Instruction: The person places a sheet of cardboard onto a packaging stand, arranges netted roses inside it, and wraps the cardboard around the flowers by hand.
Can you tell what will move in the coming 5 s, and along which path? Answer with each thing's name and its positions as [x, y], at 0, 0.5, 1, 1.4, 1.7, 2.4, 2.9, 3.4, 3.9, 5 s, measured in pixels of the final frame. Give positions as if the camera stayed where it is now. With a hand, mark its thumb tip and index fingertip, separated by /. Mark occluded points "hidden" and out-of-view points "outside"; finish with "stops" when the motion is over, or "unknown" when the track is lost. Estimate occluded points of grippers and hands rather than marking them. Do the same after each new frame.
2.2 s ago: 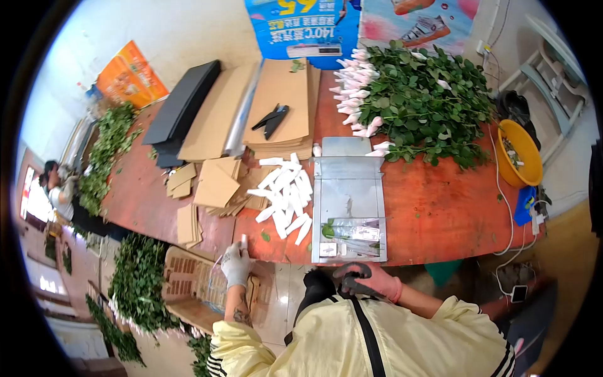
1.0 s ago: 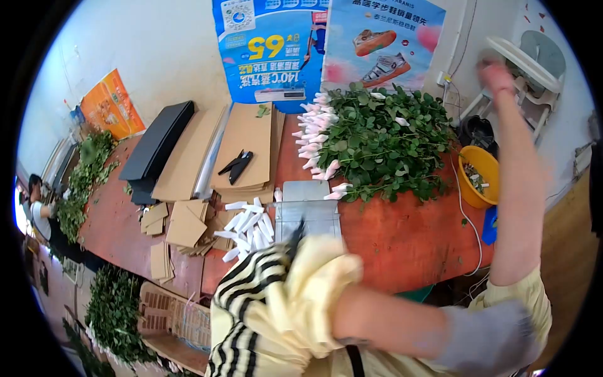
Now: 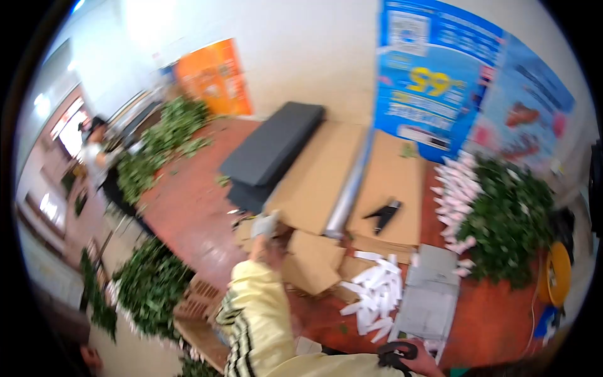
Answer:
long corrugated cardboard sheet: [316, 176] [322, 168] [391, 127] [471, 299] [499, 294] [456, 275] [433, 330] [427, 334] [494, 310] [435, 327]
clear plastic film sheet: hidden hidden [550, 124] [540, 345] [521, 353] [486, 321] [470, 303] [467, 304] hidden [469, 303]
small cardboard piece: [311, 264] [311, 264] [311, 264] [311, 264] [311, 264] [311, 264] [311, 264] [317, 259] [452, 295] [422, 305]
left hand: [277, 209]/[275, 216] [293, 172]/[288, 163] [131, 356]/[90, 299] outside outside/[323, 358] [430, 322]/[433, 310] [430, 332]/[425, 327] [343, 282]/[336, 257] [467, 296]/[467, 279] [393, 321]/[399, 313]
right hand: [394, 360]/[393, 344] [379, 353]/[382, 343] [539, 307]/[538, 276] [564, 267]/[572, 230] [581, 263]/[585, 236] [514, 236]/[508, 230] [425, 318]/[420, 301] [417, 322]/[414, 302] [481, 303]/[483, 275] [434, 306]/[435, 312]

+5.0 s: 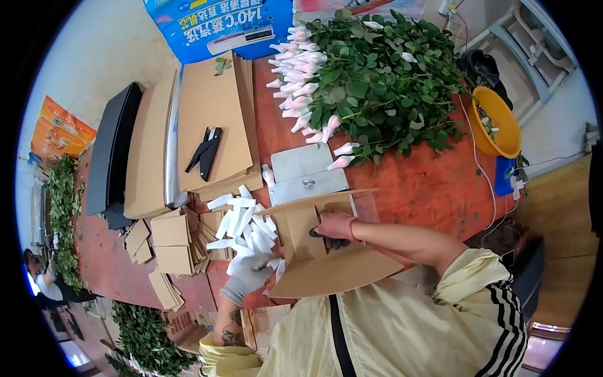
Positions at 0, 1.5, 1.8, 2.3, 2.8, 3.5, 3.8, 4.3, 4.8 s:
left hand: [271, 270]/[277, 257] [292, 257]/[294, 236] [294, 259]/[289, 232] [294, 257]/[292, 232] [294, 258]/[293, 232] [293, 258]/[294, 229] [293, 258]/[289, 229] [293, 255]/[293, 235] [296, 258]/[291, 236]
right hand: [313, 232]/[323, 236] [314, 224]/[323, 227] [312, 225]/[322, 228] [310, 225]/[317, 231] [318, 226]/[328, 231] [313, 226]/[321, 230] [313, 226]/[320, 230] [315, 225]/[324, 232] [318, 250]/[299, 224]

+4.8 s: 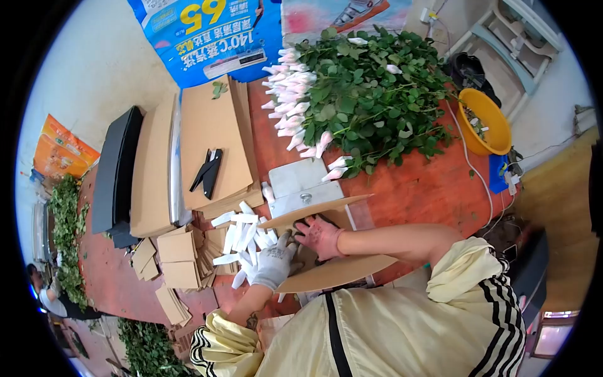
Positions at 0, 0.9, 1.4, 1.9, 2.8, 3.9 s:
long corrugated cardboard sheet: [322, 256] [338, 242] stops
clear plastic film sheet: [361, 214] [374, 225] stops
single leafy rose stem: hidden [387, 122] [534, 156] [547, 261] hidden hidden
left hand: [298, 267]/[292, 247] [282, 258]/[283, 248] [251, 258]/[250, 245] [283, 256]/[282, 242] [314, 271]/[318, 259] [205, 269]/[213, 253]
right hand: [319, 259]/[299, 235] [366, 131]/[361, 127] [576, 173]/[576, 165] [559, 279]/[567, 269] [358, 318]/[360, 306] [420, 279]/[417, 270]

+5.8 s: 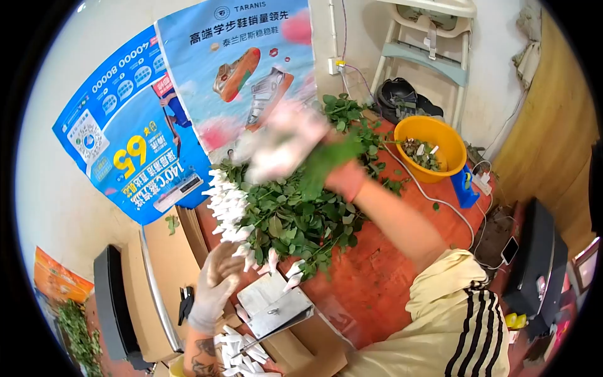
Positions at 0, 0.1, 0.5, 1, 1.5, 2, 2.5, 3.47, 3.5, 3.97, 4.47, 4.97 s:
small bunch of netted roses: [325, 156] [382, 98] [460, 91] [339, 275] [329, 267] [333, 283] stops
large bunch of netted roses: hidden hidden hidden [301, 210] [301, 210] [301, 210] [298, 196] [292, 196] [292, 197] [294, 191] [297, 151] [289, 177]
left hand: [240, 278]/[228, 243] [224, 302]/[216, 275] [208, 353]/[202, 334] outside/[212, 358] outside/[218, 360] [225, 371]/[223, 357] [223, 368]/[222, 357] [212, 372]/[211, 355] [212, 371]/[211, 355] [211, 371]/[209, 356] [259, 307]/[244, 263] [266, 210]/[262, 199]
right hand: [330, 132]/[311, 126] [372, 99]/[374, 87] [474, 71]/[465, 59] [317, 281]/[303, 268] [311, 276]/[302, 268] [269, 234]/[259, 211] [269, 211]/[262, 198] [265, 215]/[261, 200] [264, 219]/[260, 203] [269, 214]/[266, 196] [283, 156]/[288, 142] [290, 214]/[285, 173]

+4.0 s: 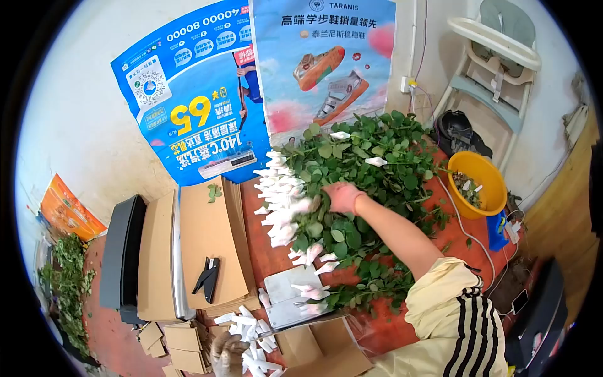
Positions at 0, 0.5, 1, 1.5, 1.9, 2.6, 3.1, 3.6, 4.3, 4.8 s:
large bunch of netted roses: [353, 193] [372, 156] [359, 178] [415, 158] [504, 116] [521, 107] [510, 155] [550, 156] [425, 177] [348, 128]
leafy rose stem: hidden hidden hidden hidden hidden [379, 185] [354, 224] [351, 227] hidden hidden
left hand: [225, 350]/[226, 333] [330, 292]/[314, 247] [336, 202]/[332, 192] [342, 276]/[333, 239] [277, 323]/[271, 283] [338, 230]/[309, 171] [271, 255]/[265, 251] [276, 259]/[277, 244] [243, 357]/[234, 332] [211, 374]/[204, 362]
right hand: [326, 208]/[326, 190] [365, 157]/[369, 145] [354, 213]/[358, 173] [443, 141]/[425, 132] [544, 97]/[543, 87] unknown

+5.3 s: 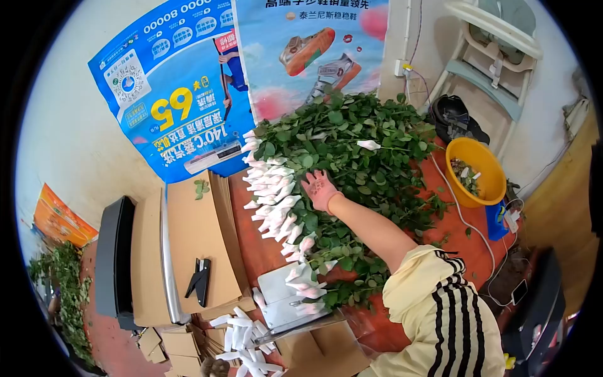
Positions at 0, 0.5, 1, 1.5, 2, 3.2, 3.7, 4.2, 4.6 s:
bunch of netted roses: [339, 184] [339, 184] [332, 172] [388, 113] [493, 118] [546, 161] [557, 168] [562, 200] [572, 186]
long leafy rose stem: hidden hidden hidden hidden hidden [404, 219] [371, 202] [327, 245] [339, 225]
left hand: [211, 373]/[210, 362] [216, 368]/[213, 357] [217, 372]/[212, 360] [212, 373]/[207, 361] [210, 369]/[203, 356] [330, 286]/[313, 223] [318, 233]/[316, 218] [218, 260]/[219, 256] [197, 245]/[199, 237]
right hand: [315, 195]/[303, 179] [311, 188]/[301, 160] [318, 186]/[305, 172] [347, 121]/[334, 96] [519, 100]/[513, 87] unknown

